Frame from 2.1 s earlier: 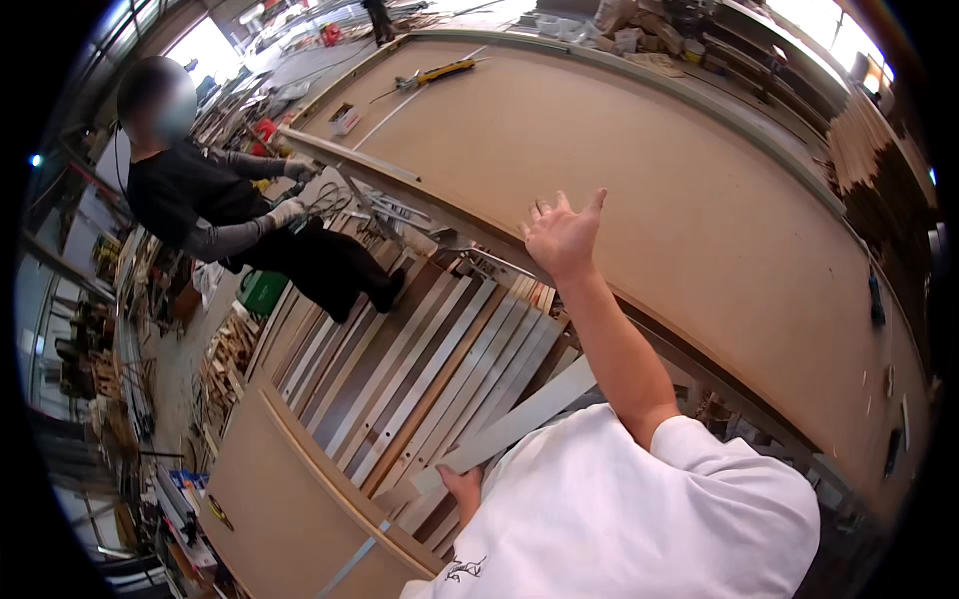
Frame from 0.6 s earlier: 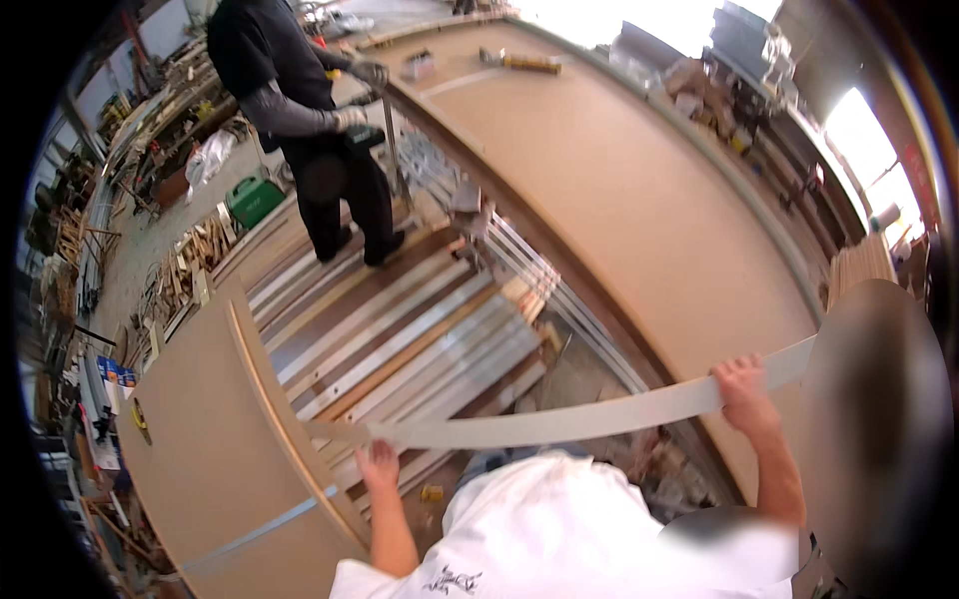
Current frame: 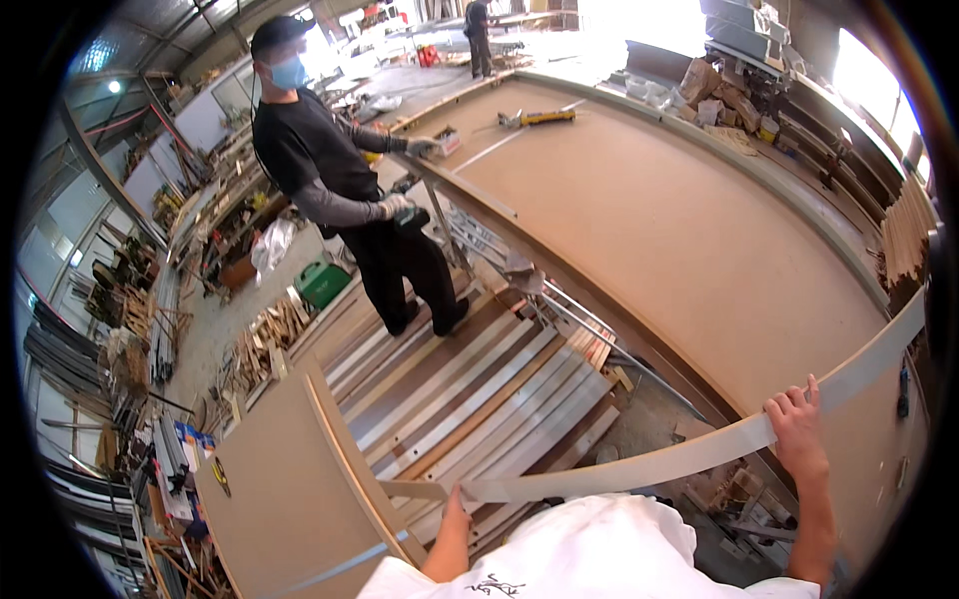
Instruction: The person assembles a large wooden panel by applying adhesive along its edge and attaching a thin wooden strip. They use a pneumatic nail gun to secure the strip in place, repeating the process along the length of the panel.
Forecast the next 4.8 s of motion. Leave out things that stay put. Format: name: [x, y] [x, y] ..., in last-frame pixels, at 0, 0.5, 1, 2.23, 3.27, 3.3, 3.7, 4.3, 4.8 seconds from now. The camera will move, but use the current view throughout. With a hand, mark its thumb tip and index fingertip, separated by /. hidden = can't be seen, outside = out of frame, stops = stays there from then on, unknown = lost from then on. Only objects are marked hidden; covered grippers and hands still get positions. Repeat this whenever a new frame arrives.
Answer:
long thin wooden strip with one white face: [644, 470] [668, 448] [705, 393] [777, 523] [858, 433] [867, 448] [885, 468] stops
left hand: [456, 479]/[456, 493] [455, 467]/[469, 463] [546, 436]/[570, 437] [545, 462]/[535, 454] [876, 442]/[873, 447] [879, 457]/[875, 459] [769, 527]/[777, 521] [782, 531]/[788, 528] [808, 559]/[812, 553]
right hand: [779, 421]/[772, 409] [813, 395]/[817, 370] [614, 463]/[618, 444] [870, 491]/[858, 488] [750, 588]/[746, 585] [742, 590]/[737, 588] [724, 560]/[721, 565] outside outside

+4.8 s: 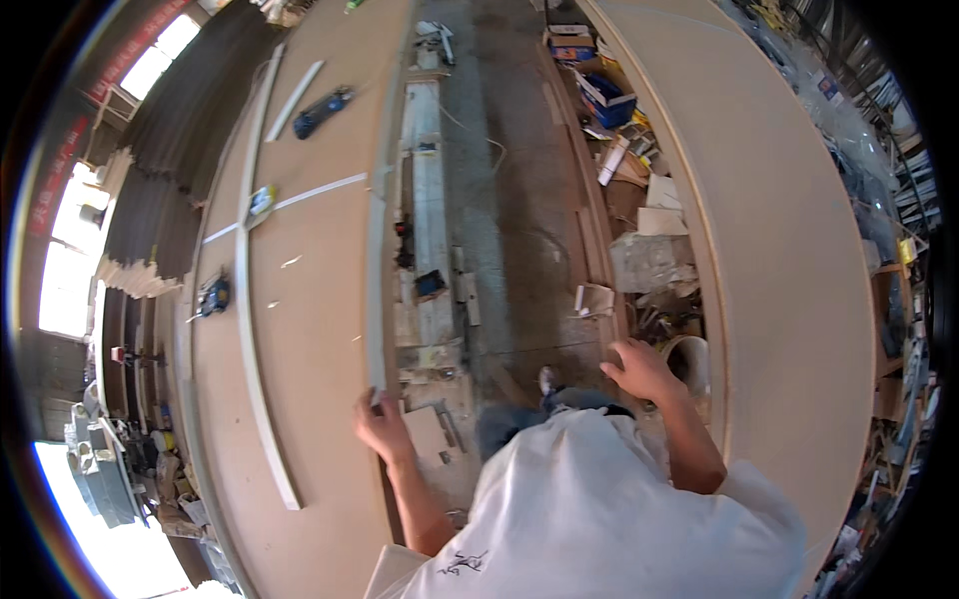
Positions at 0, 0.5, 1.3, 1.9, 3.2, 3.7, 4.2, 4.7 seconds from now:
left hand: [382, 396]/[374, 392] [363, 245]/[355, 244] [403, 54]/[397, 52] [414, 3]/[411, 1] outside outside outside outside
right hand: [606, 367]/[614, 348] [601, 234]/[608, 224] [585, 68]/[594, 69] outside outside outside outside outside

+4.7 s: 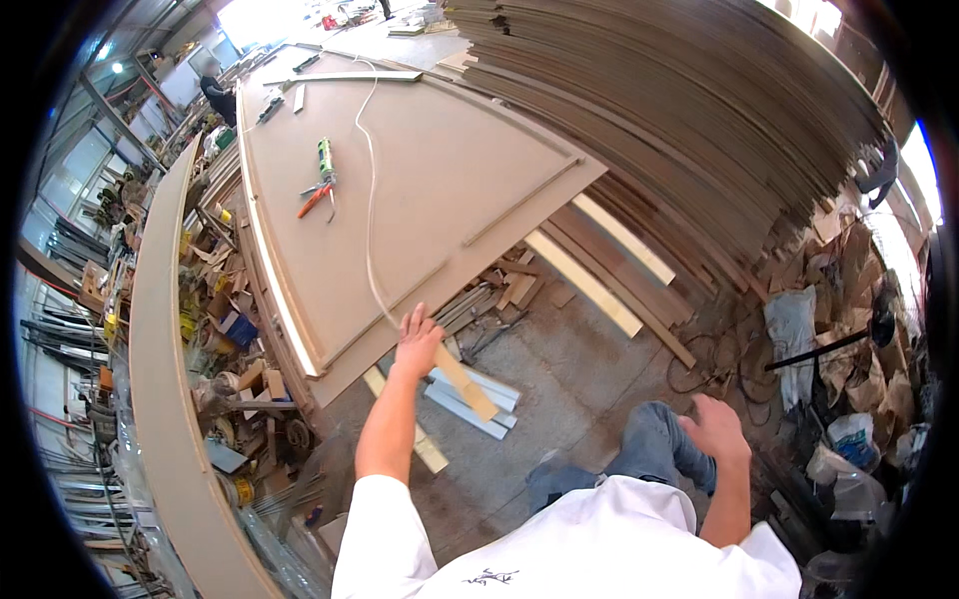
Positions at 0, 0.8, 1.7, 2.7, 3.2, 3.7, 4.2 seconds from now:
left hand: [428, 346]/[437, 334] [554, 331]/[527, 338] [560, 334]/[543, 345] [523, 160]/[509, 168] [467, 107]/[454, 115] [422, 114]/[418, 122] [363, 84]/[359, 91]
right hand: [683, 421]/[697, 403] [771, 311]/[772, 304] [716, 223]/[713, 220] [624, 165]/[627, 173] [586, 117]/[590, 121] [517, 86]/[524, 88] [440, 95]/[443, 99]

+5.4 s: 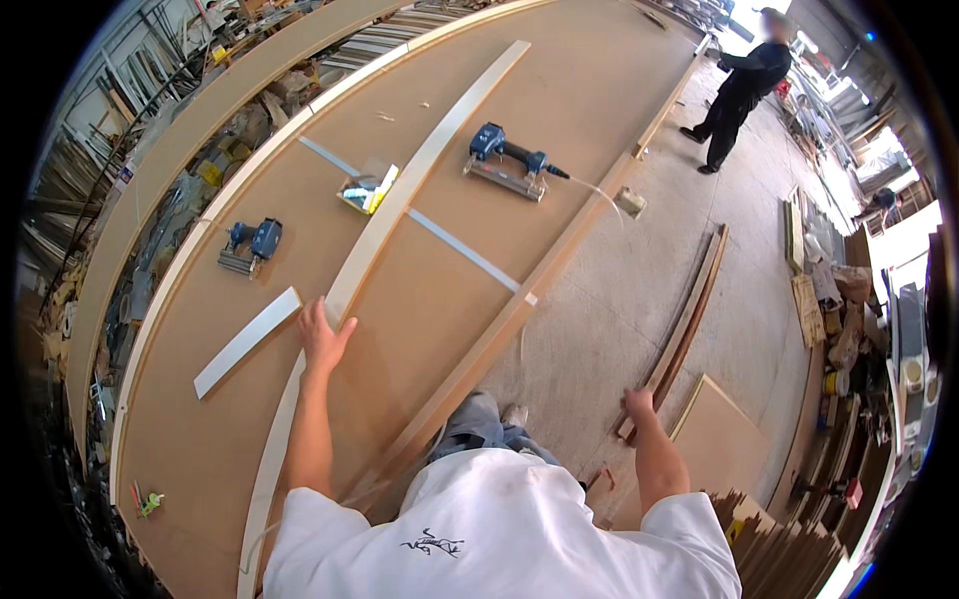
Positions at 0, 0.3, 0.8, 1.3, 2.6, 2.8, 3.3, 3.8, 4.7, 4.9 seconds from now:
long thin wooden strip with one white face: [349, 282] [363, 259] [360, 276] [371, 266] [514, 334] [507, 337] [467, 362] [487, 326] [477, 393] [477, 393]
blue pneumatic nail gun with long silver magazine: [506, 159] [506, 159] [506, 159] [516, 183] [655, 147] [638, 149] [494, 205] [497, 188] [605, 161] [550, 189]
translucent air hose: [607, 199] [607, 199] [607, 199] [579, 257] [657, 310] [655, 297] [585, 270] [588, 267] [616, 279] [589, 273]
left hand: [350, 322]/[319, 298] [375, 269]/[344, 264] [319, 327]/[312, 337] [335, 335]/[312, 331] [397, 460]/[383, 452] [407, 452]/[396, 439] [439, 402]/[421, 406] [469, 367]/[445, 370] [647, 260]/[622, 245] [597, 262]/[612, 268]
right hand: [624, 390]/[624, 396] [586, 309]/[586, 310] [542, 193]/[551, 174] [521, 200]/[533, 201] [669, 168]/[668, 179] [650, 170]/[648, 181] [506, 217]/[520, 231] [510, 198]/[515, 212] [615, 173]/[597, 185] [548, 189]/[546, 201]

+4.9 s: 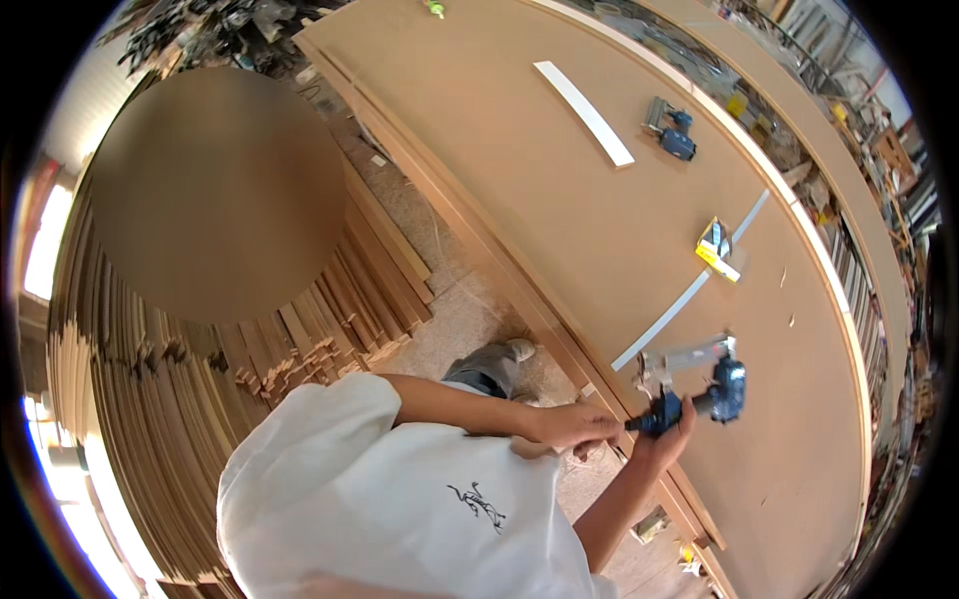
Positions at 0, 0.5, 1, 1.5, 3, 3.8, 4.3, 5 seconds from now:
blue pneumatic nail gun with long silver magazine: [692, 389] [638, 277] [671, 267] [652, 272] [661, 257] [669, 248] stops
green caulking gun with orange handle: [435, 7] [435, 7] [435, 7] [435, 7] [435, 7] [421, 3] [410, 21] [402, 13]
translucent air hose: [607, 428] [479, 251] [300, 198] [377, 140] [559, 181] hidden hidden [532, 116]
left hand: [617, 432]/[607, 450] [426, 276]/[417, 269] [150, 210]/[143, 221] outside [418, 74]/[416, 73] [396, 52]/[391, 50] [397, 42]/[391, 44] [420, 22]/[417, 22]
right hand: [690, 400]/[679, 399] [648, 271]/[630, 270] [686, 271]/[672, 260] [668, 278]/[648, 269] [656, 265]/[672, 286] [433, 22]/[445, 19] [424, 47]/[432, 46] [415, 106]/[431, 87]

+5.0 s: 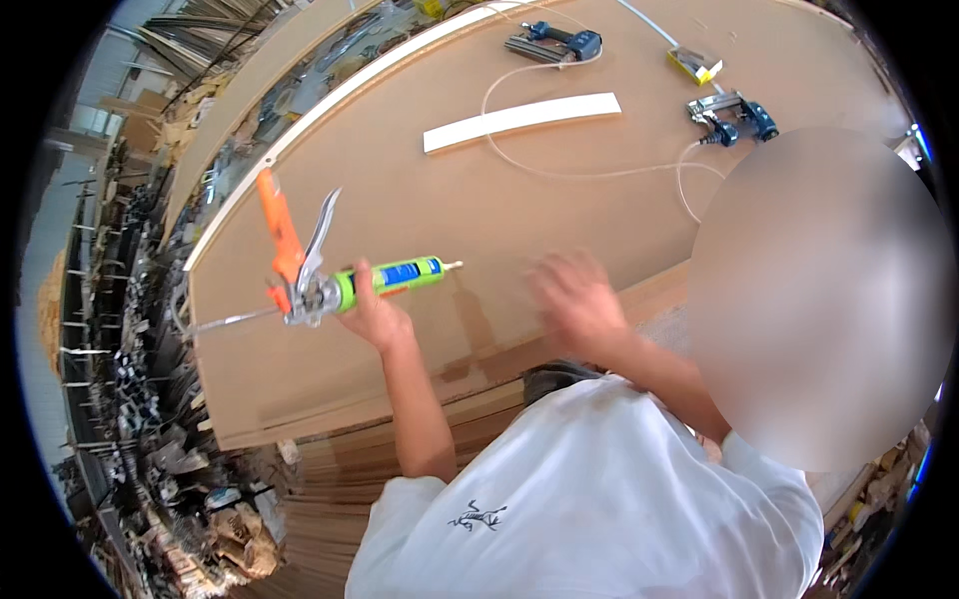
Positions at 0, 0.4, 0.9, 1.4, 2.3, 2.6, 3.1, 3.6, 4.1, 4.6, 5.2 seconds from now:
green caulking gun with orange handle: [357, 285] [569, 254] [876, 167] [874, 173] [882, 164] [886, 190] [903, 201] [898, 194] [901, 196] [902, 198] [897, 207]
left hand: [355, 267]/[346, 273] [518, 257]/[516, 239] [758, 187]/[784, 178] [860, 195]/[872, 199] [849, 192]/[861, 179] [883, 196]/[874, 167] [884, 173]/[885, 184] [877, 170]/[880, 182] [880, 174]/[878, 181] [879, 176]/[877, 182] [875, 186]/[873, 192]
right hand: [545, 310]/[529, 278] [739, 343]/[760, 316] [805, 280]/[835, 236] [847, 246]/[848, 234] [869, 230]/[862, 222] [897, 247]/[889, 241] [893, 244]/[888, 240] [894, 238]/[890, 235] [900, 239]/[897, 235] [901, 242]/[897, 241] [899, 265]/[895, 262]

